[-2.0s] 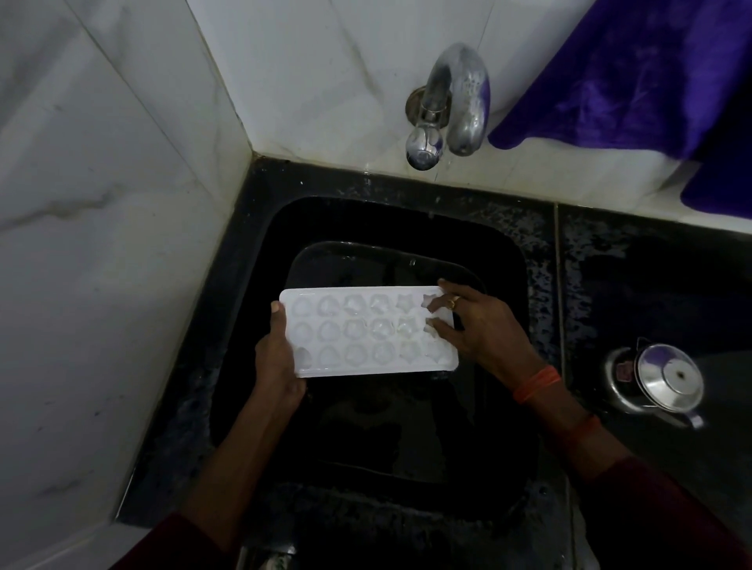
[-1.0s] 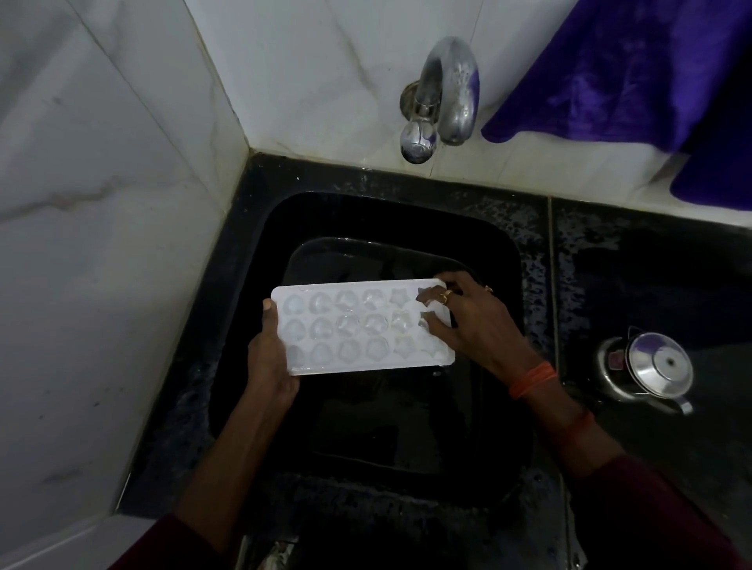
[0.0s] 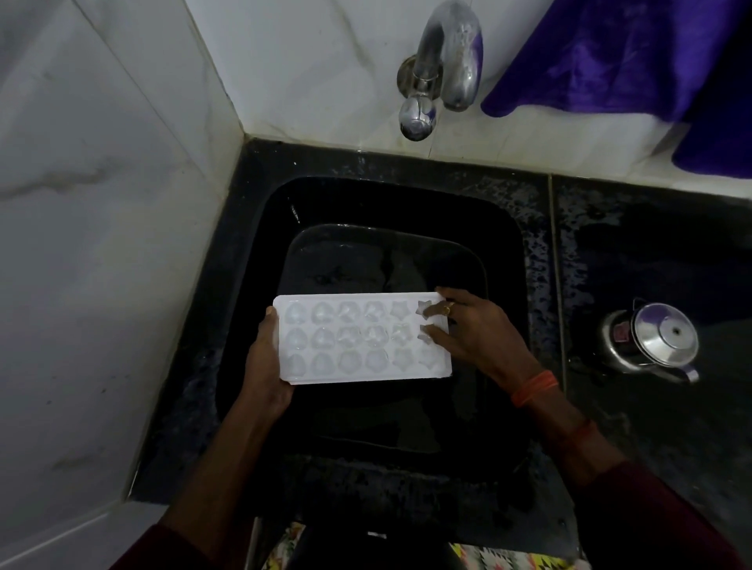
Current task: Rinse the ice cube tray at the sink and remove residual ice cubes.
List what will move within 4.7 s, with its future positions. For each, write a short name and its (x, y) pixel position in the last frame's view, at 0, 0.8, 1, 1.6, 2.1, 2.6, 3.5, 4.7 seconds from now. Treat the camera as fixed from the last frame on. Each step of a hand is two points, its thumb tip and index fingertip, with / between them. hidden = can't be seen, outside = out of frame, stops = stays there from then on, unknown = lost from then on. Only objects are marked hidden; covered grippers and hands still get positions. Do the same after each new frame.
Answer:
white plastic ice cube tray: (362, 337) (357, 382) (364, 399) (373, 416) (374, 411) (372, 411) (374, 406) (367, 403)
left hand: (276, 309)/(311, 312) (267, 343)/(300, 353) (269, 361)/(301, 367) (277, 381)/(313, 385) (281, 377)/(317, 381) (275, 376)/(311, 375) (277, 370)/(313, 371) (272, 369)/(305, 373)
right hand: (425, 338)/(430, 318) (425, 377)/(427, 365) (428, 409)/(431, 390) (417, 438)/(442, 408) (421, 436)/(443, 402) (418, 436)/(449, 414) (426, 425)/(446, 397) (421, 453)/(448, 418)

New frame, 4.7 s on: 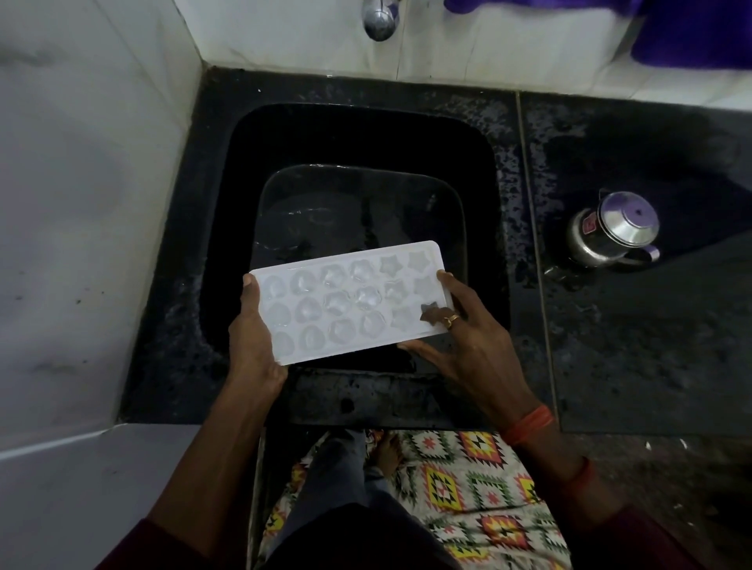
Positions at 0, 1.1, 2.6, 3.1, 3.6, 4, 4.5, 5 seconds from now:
white plastic ice cube tray: (351, 302) (346, 301) (358, 285) (365, 290) (367, 290) (368, 289) (361, 290) (357, 285)
left hand: (253, 274)/(288, 282) (246, 270)/(282, 278) (253, 252)/(292, 261) (260, 252)/(297, 264) (261, 251)/(299, 262) (262, 253)/(298, 264) (256, 254)/(294, 266) (247, 251)/(284, 260)
right hand: (407, 339)/(431, 312) (401, 336)/(425, 315) (411, 327)/(416, 301) (409, 331)/(417, 312) (411, 330)/(419, 310) (414, 327)/(416, 303) (409, 332)/(410, 305) (410, 330)/(406, 303)

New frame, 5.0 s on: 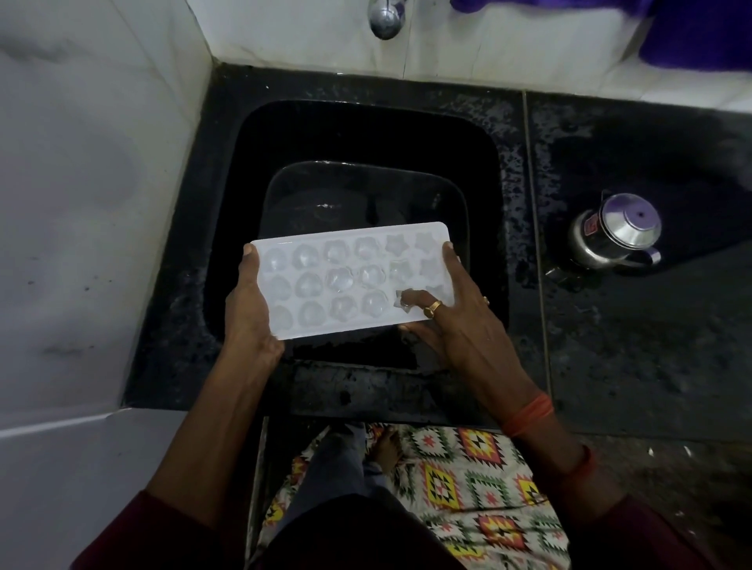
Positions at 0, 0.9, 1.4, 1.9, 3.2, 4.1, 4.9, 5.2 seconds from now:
white plastic ice cube tray: (356, 280) (365, 293) (368, 296) (367, 297) (365, 298) (372, 304) stops
left hand: (250, 244)/(286, 254) (265, 258)/(297, 267) (269, 259)/(301, 270) (268, 260)/(302, 269) (267, 257)/(297, 269) (276, 258)/(306, 274) stops
right hand: (406, 325)/(404, 299) (410, 335)/(415, 279) (413, 340)/(411, 289) (415, 342)/(408, 288) (405, 353)/(419, 302) (403, 302)/(419, 290) (401, 286)/(417, 274) (399, 287)/(416, 273)

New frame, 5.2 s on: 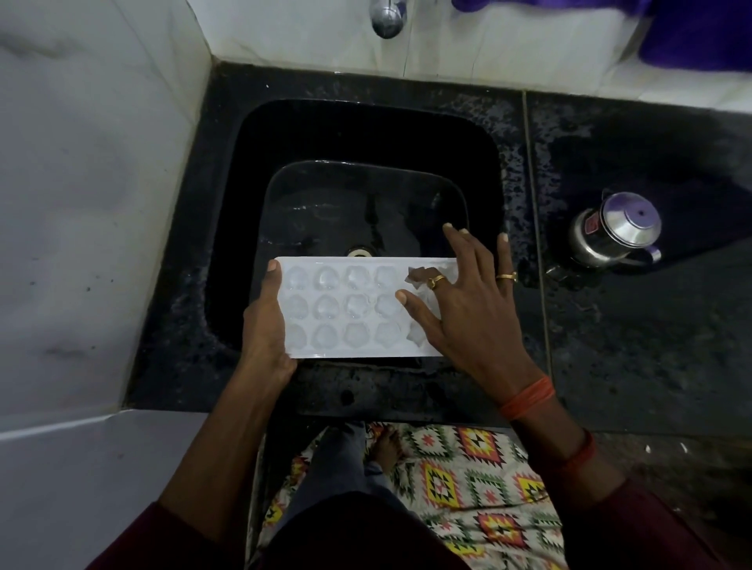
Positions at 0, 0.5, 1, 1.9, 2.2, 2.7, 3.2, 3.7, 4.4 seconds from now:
right hand: (403, 286)/(420, 272) (403, 299)/(419, 278) (400, 293)/(417, 279) (376, 296)/(394, 284) (377, 290)/(393, 280) (375, 288)/(392, 277) (379, 294)/(395, 277) (369, 312)/(387, 283) (363, 327)/(381, 304)

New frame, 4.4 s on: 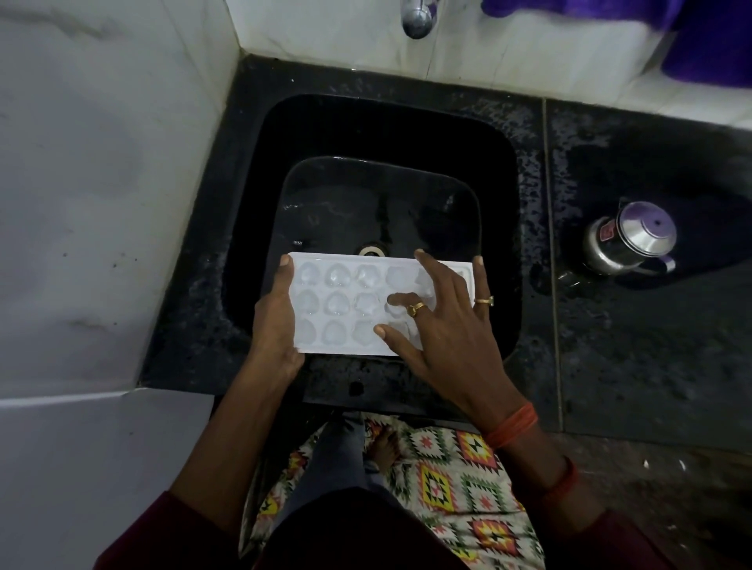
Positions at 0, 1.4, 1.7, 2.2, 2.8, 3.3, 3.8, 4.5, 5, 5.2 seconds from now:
left hand: (289, 257)/(320, 272) (285, 261)/(314, 276) stops
right hand: (380, 319)/(397, 298) (374, 328)/(391, 309) (376, 329)/(395, 309) (385, 325)/(401, 307) (380, 327)/(401, 310) (383, 326)/(399, 302) (384, 329)/(397, 303) (381, 352)/(395, 327) (381, 352)/(395, 327) (381, 354)/(400, 331)

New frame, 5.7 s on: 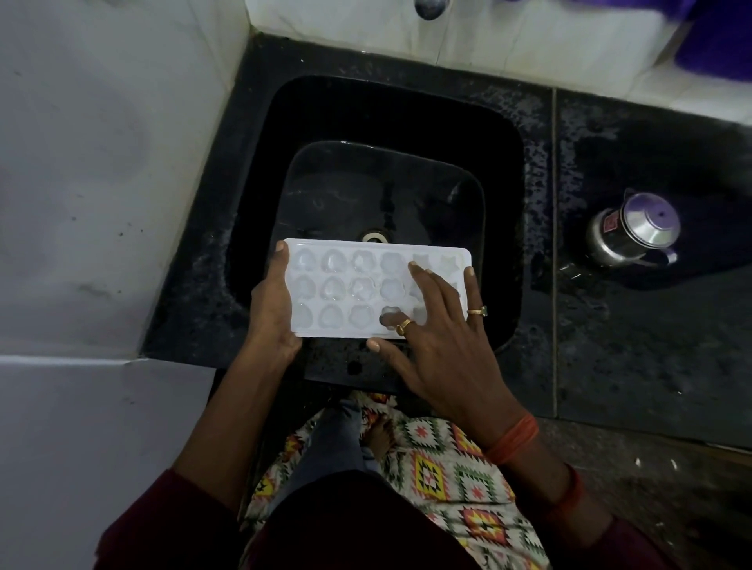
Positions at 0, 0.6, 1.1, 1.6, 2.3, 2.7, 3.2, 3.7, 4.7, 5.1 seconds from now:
white plastic ice cube tray: (378, 289) (379, 292) (378, 288) (373, 286) (380, 281) (385, 280) stops
left hand: (284, 244)/(315, 258) (284, 245)/(315, 259) (278, 239)/(312, 255) (277, 242)/(309, 256) (284, 233)/(319, 249) (293, 232)/(328, 250) (291, 232)/(326, 249) (289, 228)/(322, 246) stops
right hand: (373, 336)/(391, 316) (372, 336)/(390, 320) (376, 325)/(396, 312) (356, 330)/(376, 307) (349, 327)/(375, 308) (357, 313)/(377, 298) (359, 314)/(379, 299) (354, 317)/(370, 296) (343, 320)/(368, 300) (344, 321)/(368, 299)

